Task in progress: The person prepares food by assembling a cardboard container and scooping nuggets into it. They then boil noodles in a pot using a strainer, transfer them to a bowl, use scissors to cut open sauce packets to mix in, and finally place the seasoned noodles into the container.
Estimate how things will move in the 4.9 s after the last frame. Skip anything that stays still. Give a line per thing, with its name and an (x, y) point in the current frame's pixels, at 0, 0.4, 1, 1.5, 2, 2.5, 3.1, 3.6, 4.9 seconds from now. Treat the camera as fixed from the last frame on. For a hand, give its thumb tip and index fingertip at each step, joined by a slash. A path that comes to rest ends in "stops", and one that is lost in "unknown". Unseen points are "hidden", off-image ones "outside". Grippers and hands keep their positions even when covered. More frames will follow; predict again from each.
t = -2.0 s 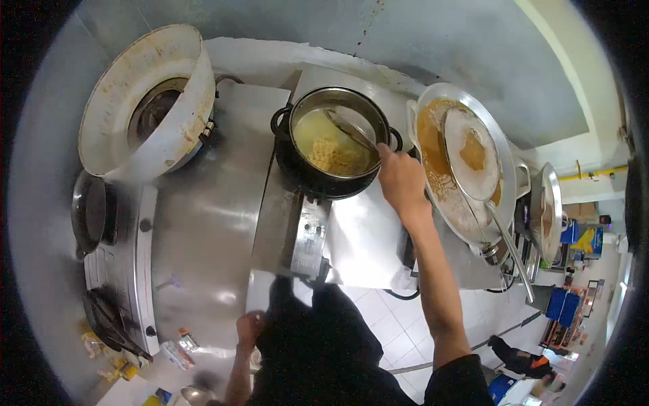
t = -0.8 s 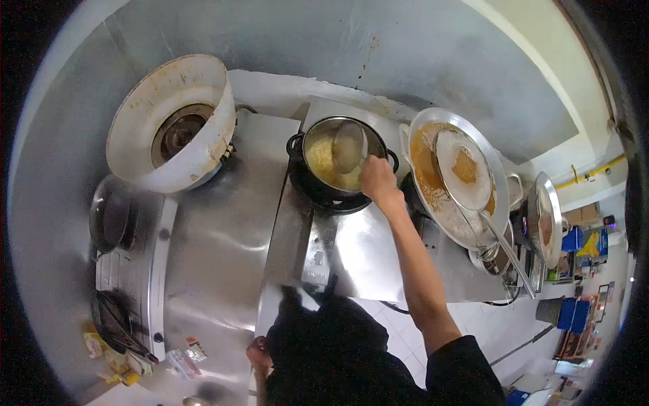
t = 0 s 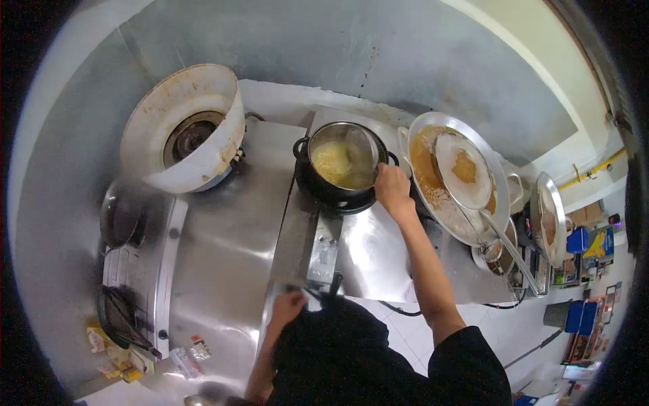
small wire-handled mesh strainer: (360, 152) (336, 158) (357, 139) (352, 162) (362, 151) (369, 157) (363, 157) (324, 245) (315, 239)
left hand: (307, 298)/(302, 295) (319, 289)/(311, 290) (319, 287)/(324, 291) (298, 312)/(297, 316) outside (288, 301)/(284, 301) (291, 305)/(289, 304) (322, 288)/(320, 293) (516, 233)/(513, 234)
right hand: (380, 177)/(381, 178) (356, 177)/(360, 176) (387, 188)/(384, 171) (376, 177)/(373, 174) (403, 189)/(396, 177) (401, 195)/(398, 185) (392, 197)/(392, 193) (343, 277)/(352, 270) (498, 288)/(491, 290)

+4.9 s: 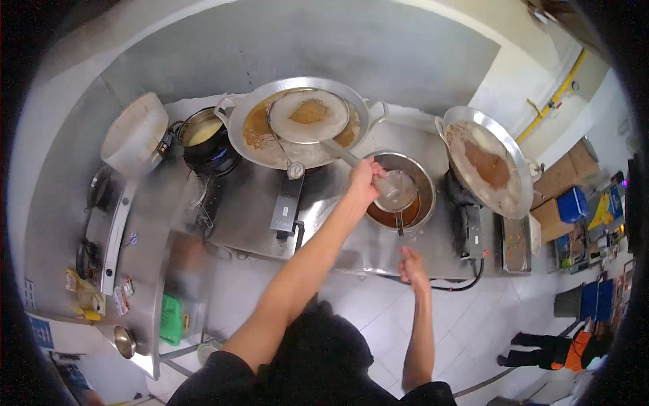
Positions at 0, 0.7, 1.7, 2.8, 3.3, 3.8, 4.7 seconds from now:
large steel-handled skimmer: (309, 117) (324, 101) (312, 114) (330, 109) (322, 99) (340, 81) (506, 110)
long-handled fine mesh skimmer: (394, 191) (435, 175) (333, 115) (470, 106) (527, 185) (483, 163) (526, 158)
fried nuggets: hidden (323, 106) (313, 113) (344, 118) (356, 109) (379, 93) (528, 126)
left hand: (370, 155)/(373, 160) (339, 177)/(328, 183) (326, 184)/(320, 191) (329, 173)/(323, 179) (344, 166)/(343, 176) (365, 165)/(367, 174) (510, 198)/(504, 199)
right hand: (404, 249)/(398, 253) (429, 271)/(432, 262) (360, 152)/(357, 151) (503, 178)/(495, 174) (529, 228)/(528, 226) (500, 182)/(495, 185) (539, 199)/(539, 197)

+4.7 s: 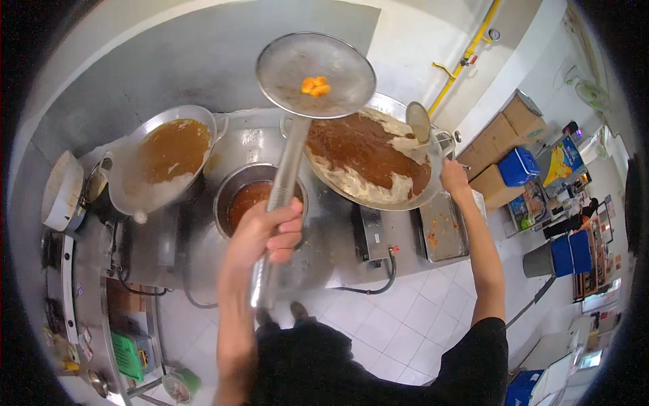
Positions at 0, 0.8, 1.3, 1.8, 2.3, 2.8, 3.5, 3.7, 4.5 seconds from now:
large steel-handled skimmer: (315, 76) (347, 84) (367, 117) (347, 120) (338, 148) (332, 148) stops
long-handled fine mesh skimmer: (418, 123) (388, 119) (422, 175) (398, 168) (384, 114) (275, 148) (232, 160) (211, 120) (170, 165)
fried nuggets: (315, 86) (352, 98) (369, 132) (345, 133) hidden hidden hidden hidden hidden
left hand: (300, 205)/(294, 207) (340, 186)/(334, 190) (368, 194)/(360, 194) (360, 207)/(355, 210) (371, 211)/(371, 217) (201, 281)/(198, 281) (188, 267)/(186, 268) (191, 267)/(190, 269) (234, 405)/outside
right hand: (445, 168)/(445, 165) (427, 165)/(419, 167) (472, 212)/(467, 214) (442, 230)/(434, 229) (450, 176)/(441, 175) (326, 266)/(324, 248) (267, 253)/(276, 239) (255, 182)/(260, 166) (175, 165)/(185, 164)

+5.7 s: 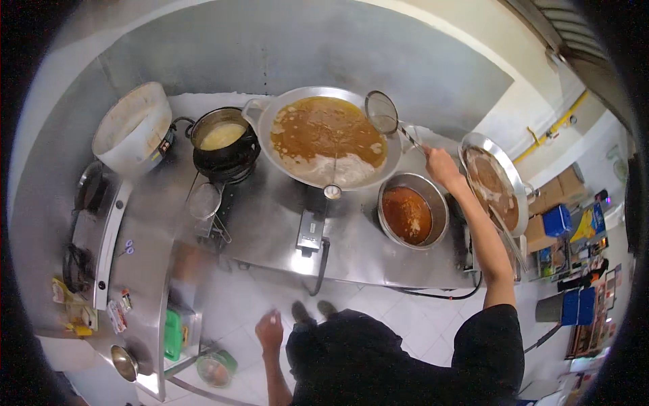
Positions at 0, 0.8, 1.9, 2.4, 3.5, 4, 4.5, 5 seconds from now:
long-handled fine mesh skimmer: (381, 113) (347, 158) (349, 96) (414, 114) hidden hidden hidden hidden
small steel mixing bowl: (124, 362) (124, 362) (124, 362) (124, 362) (128, 361) (126, 347) stops
metal spoon: hidden hidden hidden hidden (133, 365) (128, 351) stops
silver foil seasoning sachet: (126, 303) (126, 303) (126, 303) (126, 303) (126, 303) (128, 305) (134, 283) (126, 297)
left hand: (278, 313)/(275, 310) (287, 344)/(284, 345) (287, 342)/(282, 343) (293, 371)/(292, 372) (143, 365)/(145, 363) (159, 361)/(165, 365) (126, 324)/(127, 325) (125, 300)/(128, 296)
right hand: (431, 158)/(426, 151) (374, 159)/(369, 165) (381, 120)/(377, 119) (458, 205)/(457, 194) (229, 262)/(228, 257) (135, 309)/(133, 305) (133, 278)/(134, 275) (124, 283)/(126, 282)

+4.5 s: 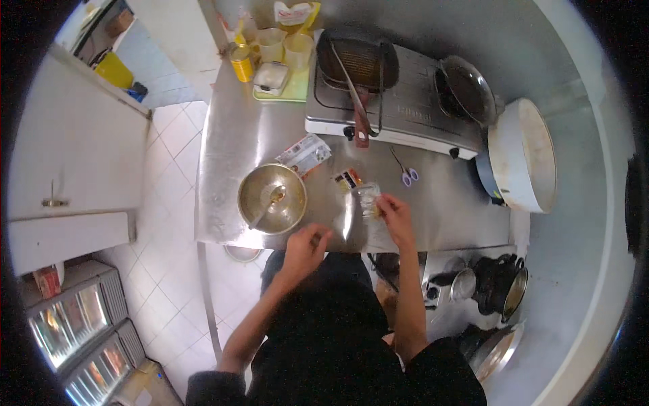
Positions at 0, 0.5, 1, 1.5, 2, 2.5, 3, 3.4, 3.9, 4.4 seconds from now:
silver foil seasoning sachet: (369, 200) (358, 208) (305, 202) (276, 209) (259, 205) (266, 196) (262, 195) (274, 199) (276, 203) (276, 206)
purple-handled scissors: (406, 172) (406, 172) (389, 190) (310, 245) (346, 223) (365, 196) stops
left hand: (329, 234)/(324, 231) (354, 209)/(357, 207) (318, 208)/(314, 202) (285, 216)/(278, 207) (266, 213)/(262, 203) (271, 204)/(268, 195) (267, 207)/(263, 199) (271, 214)/(267, 204) (272, 214)/(272, 205) (282, 216)/(277, 202)
right hand: (378, 204)/(380, 198) (380, 207)/(378, 204) (391, 196)/(391, 189) (304, 252)/(312, 230) (338, 223)/(357, 211) (281, 191)/(281, 186) (276, 196)/(278, 196) (295, 172)/(294, 172) (283, 195)/(279, 192) (285, 198)/(285, 198)

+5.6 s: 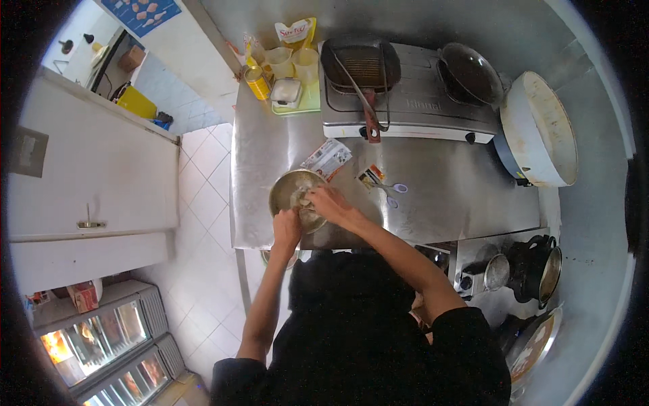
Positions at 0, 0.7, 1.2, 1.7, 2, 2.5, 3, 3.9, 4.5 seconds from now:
silver foil seasoning sachet: (302, 203) (303, 202) (316, 202) (318, 217) (320, 218) (314, 218) (342, 181) (338, 191) (357, 180)
left hand: (296, 217)/(298, 213) (296, 208)/(295, 198) (318, 192)/(318, 180) (315, 217)/(309, 208) (327, 225)/(317, 222) (310, 216)/(308, 214) (343, 172)/(343, 161) (336, 167)/(323, 141) (331, 179)/(316, 147)
right hand: (311, 199)/(309, 196) (302, 205)/(303, 205) (326, 195)/(319, 196) (342, 195)/(341, 193) (338, 206)/(336, 205) (321, 216)/(318, 201) (353, 184)/(352, 182) (342, 192)/(347, 179) (365, 180)/(368, 178)

